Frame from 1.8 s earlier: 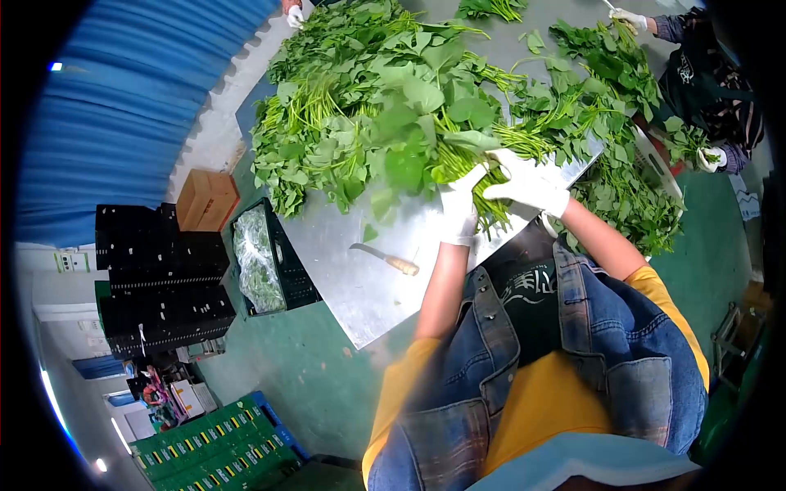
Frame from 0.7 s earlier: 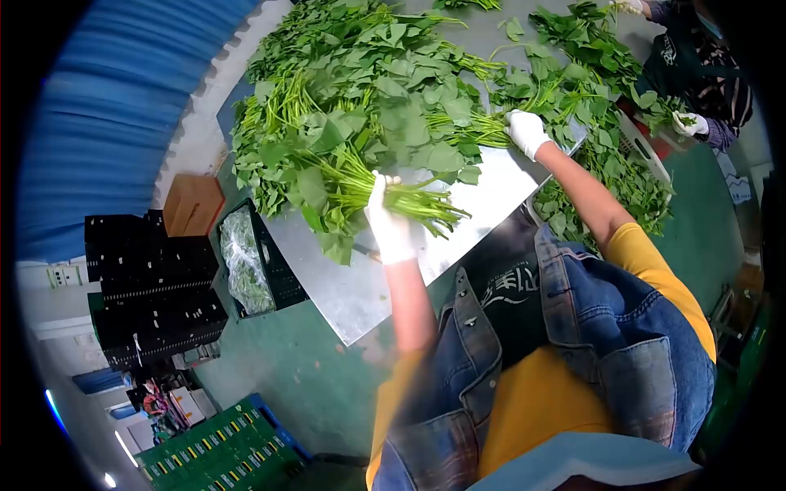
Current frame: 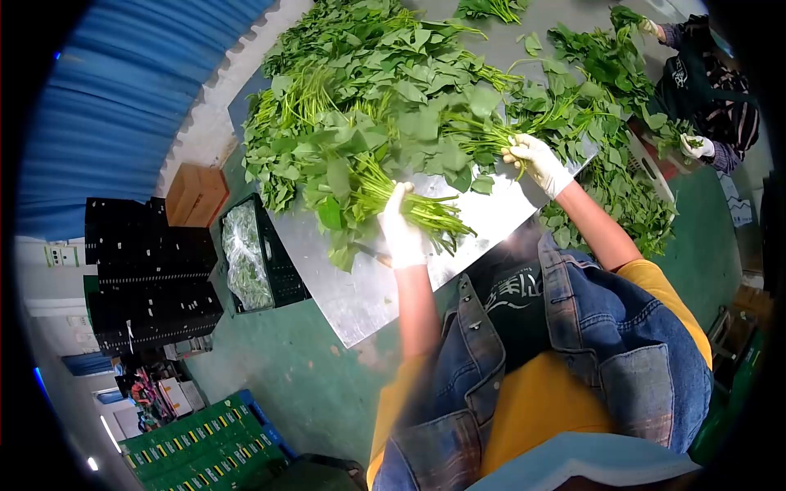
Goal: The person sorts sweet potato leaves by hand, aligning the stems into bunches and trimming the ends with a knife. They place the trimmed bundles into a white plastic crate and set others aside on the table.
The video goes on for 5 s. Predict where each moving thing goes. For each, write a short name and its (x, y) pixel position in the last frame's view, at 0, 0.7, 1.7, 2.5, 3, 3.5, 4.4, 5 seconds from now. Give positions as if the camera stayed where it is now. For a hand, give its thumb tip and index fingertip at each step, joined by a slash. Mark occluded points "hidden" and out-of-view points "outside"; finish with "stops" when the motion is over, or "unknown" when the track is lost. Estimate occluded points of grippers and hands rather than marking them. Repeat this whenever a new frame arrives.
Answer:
thick bunch of sweet potato leaves: (375, 190) (413, 165) (342, 170) (398, 180) stops
left hand: (404, 190)/(408, 187) (448, 175)/(445, 170) (384, 172)/(365, 164) (566, 301)/(568, 290) (560, 273)/(555, 266) (557, 273)/(556, 270) (553, 280)/(549, 273) (547, 283)/(546, 272)
right hand: (511, 148)/(509, 145) (481, 182)/(474, 170) (571, 230)/(569, 199) (598, 317)/(583, 306) (561, 285)/(556, 273) (557, 289)/(546, 277) (556, 284)/(547, 269) (562, 287)/(553, 261)

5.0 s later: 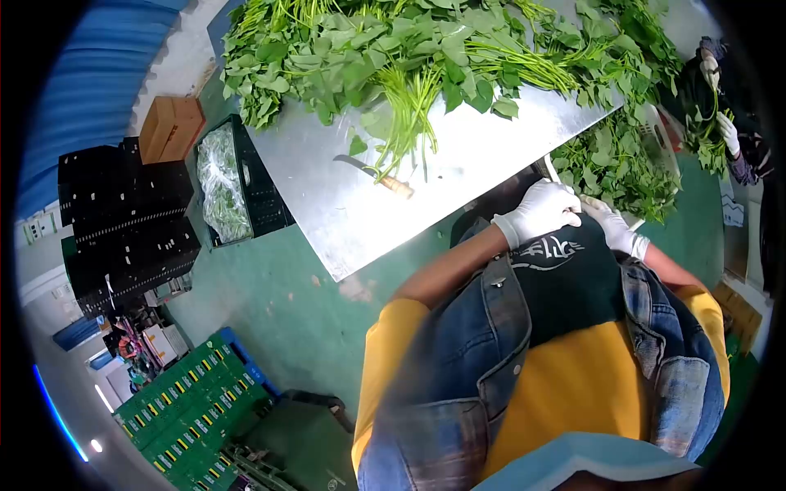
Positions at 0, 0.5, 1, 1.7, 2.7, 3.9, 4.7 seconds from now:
curved knife with wooden handle: (378, 176) (378, 176) (378, 176) (378, 176) (378, 176) (638, 144) hidden
thick bunch of sweet potato leaves: (408, 92) (412, 84) (377, 72) (396, 90) (351, 256) (608, 152) (601, 156)
left hand: (576, 226)/(575, 214) (439, 106)/(386, 101) (394, 100)/(379, 97) (454, 123)/(451, 104) (377, 259)/(373, 253) (626, 152)/(624, 144) (622, 148)/(624, 139)
right hand: (584, 233)/(575, 203) (619, 205)/(619, 185) (580, 192)/(581, 166) (468, 179)/(467, 81) (416, 227)/(400, 214) (640, 161)/(644, 157) (612, 242)/(611, 239)

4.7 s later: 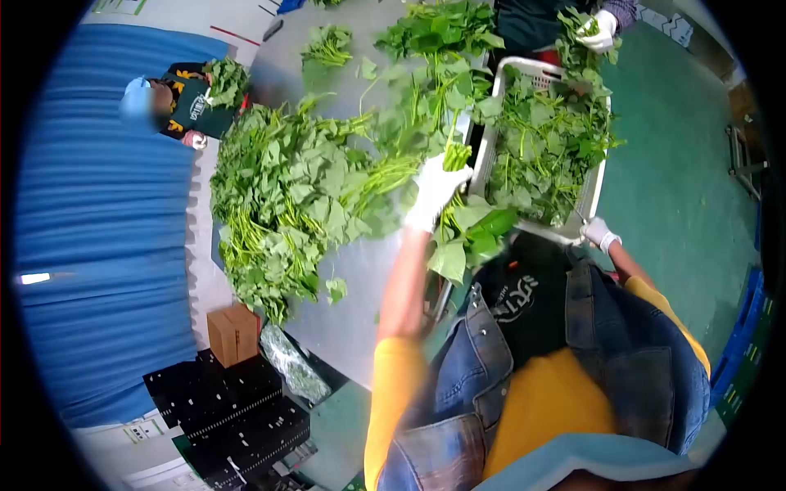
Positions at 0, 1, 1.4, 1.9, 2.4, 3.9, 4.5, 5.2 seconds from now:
curved knife with wooden handle: hidden (416, 232) (397, 241) (373, 253) (350, 264) stops
thick bunch of sweet potato leaves: (461, 203) (306, 362) (292, 386) (287, 336) (284, 173) (271, 109) stops
thin bunch of sweet potato leaves: hidden hidden hidden hidden hidden hidden (361, 192) (286, 161)
left hand: (472, 176)/(470, 166) (350, 293)/(345, 290) (343, 306)/(312, 294) (382, 301)/(363, 281) (458, 228)/(439, 204) (452, 225)/(435, 204) (406, 272)/(398, 270) (393, 289)/(390, 286)
right hand: (577, 224)/(578, 221) (427, 244)/(425, 231) (351, 323)/(327, 302) (367, 273)/(362, 262) (354, 164)/(353, 159) (506, 217)/(479, 203) (399, 176)/(397, 173) (338, 146)/(340, 145)

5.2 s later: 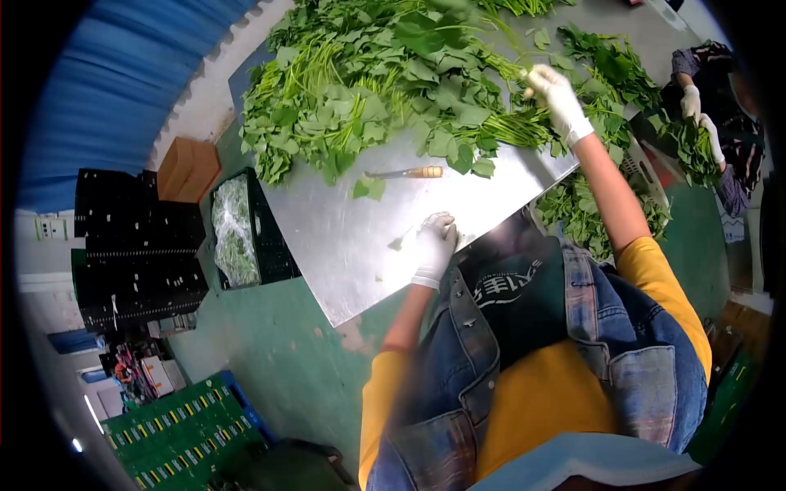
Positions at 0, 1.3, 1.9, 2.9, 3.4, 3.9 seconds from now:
thin bunch of sweet potato leaves: (473, 37) (469, 101) (378, 115) (385, 128) (431, 103) (461, 111)
left hand: (451, 226)/(450, 221) (506, 147)/(502, 149) (406, 141)/(405, 135) (436, 132)/(441, 125) (477, 127)/(473, 115) (500, 139)/(496, 135)
right hand: (530, 72)/(527, 73) (540, 133)/(532, 140) (546, 149)/(545, 135) (520, 110)/(501, 116) (510, 153)/(493, 160) (496, 121)/(487, 119)

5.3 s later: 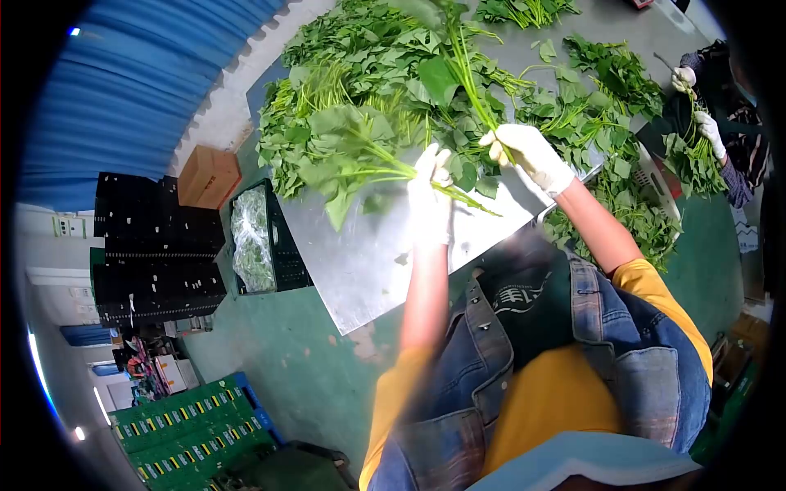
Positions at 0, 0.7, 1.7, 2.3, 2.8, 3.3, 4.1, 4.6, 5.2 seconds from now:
thin bunch of sweet potato leaves: (387, 166) (396, 146) (398, 148) (372, 184) (404, 163) (414, 154) (369, 210) (375, 198) (390, 156)
left hand: (430, 160)/(434, 150) (458, 145)/(454, 144) (446, 147)/(447, 147) (413, 173)/(415, 159) (453, 160)/(455, 151) (468, 158)/(463, 146) (410, 194)/(406, 184) (433, 188)/(431, 177) (448, 161)/(444, 150)
right hand: (497, 132)/(485, 144) (604, 169)/(590, 156) (606, 169)/(598, 161) (528, 106)/(528, 102) (556, 136)/(544, 121) (557, 186)/(545, 176) (546, 114)/(542, 117) (506, 156)/(500, 148) (493, 194)/(478, 173)

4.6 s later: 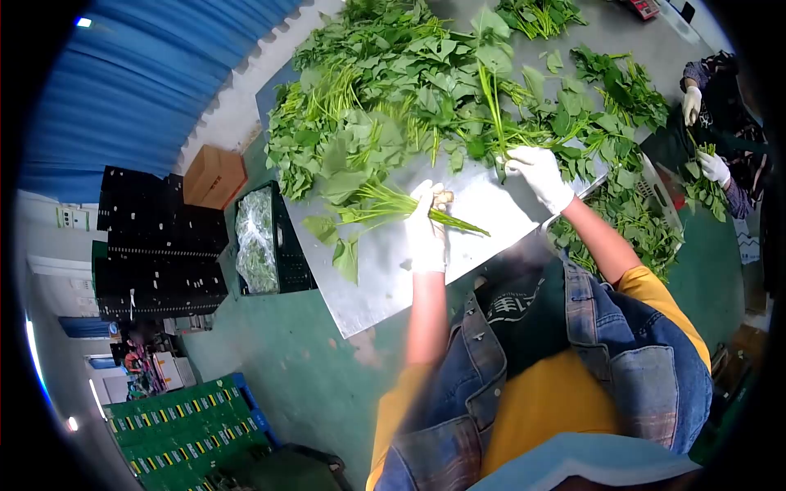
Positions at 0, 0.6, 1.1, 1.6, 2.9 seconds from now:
thin bunch of sweet potato leaves: (383, 203) (399, 162) (419, 159) (376, 163) (356, 239)
left hand: (440, 194)/(438, 184) (456, 168)/(452, 157) (484, 168)/(478, 161) (426, 163)/(428, 155) (473, 251)/(466, 243)
right hand: (511, 164)/(506, 156) (498, 202)/(485, 181) (524, 175)/(514, 173) (638, 210)/(616, 212) (448, 204)/(431, 208)

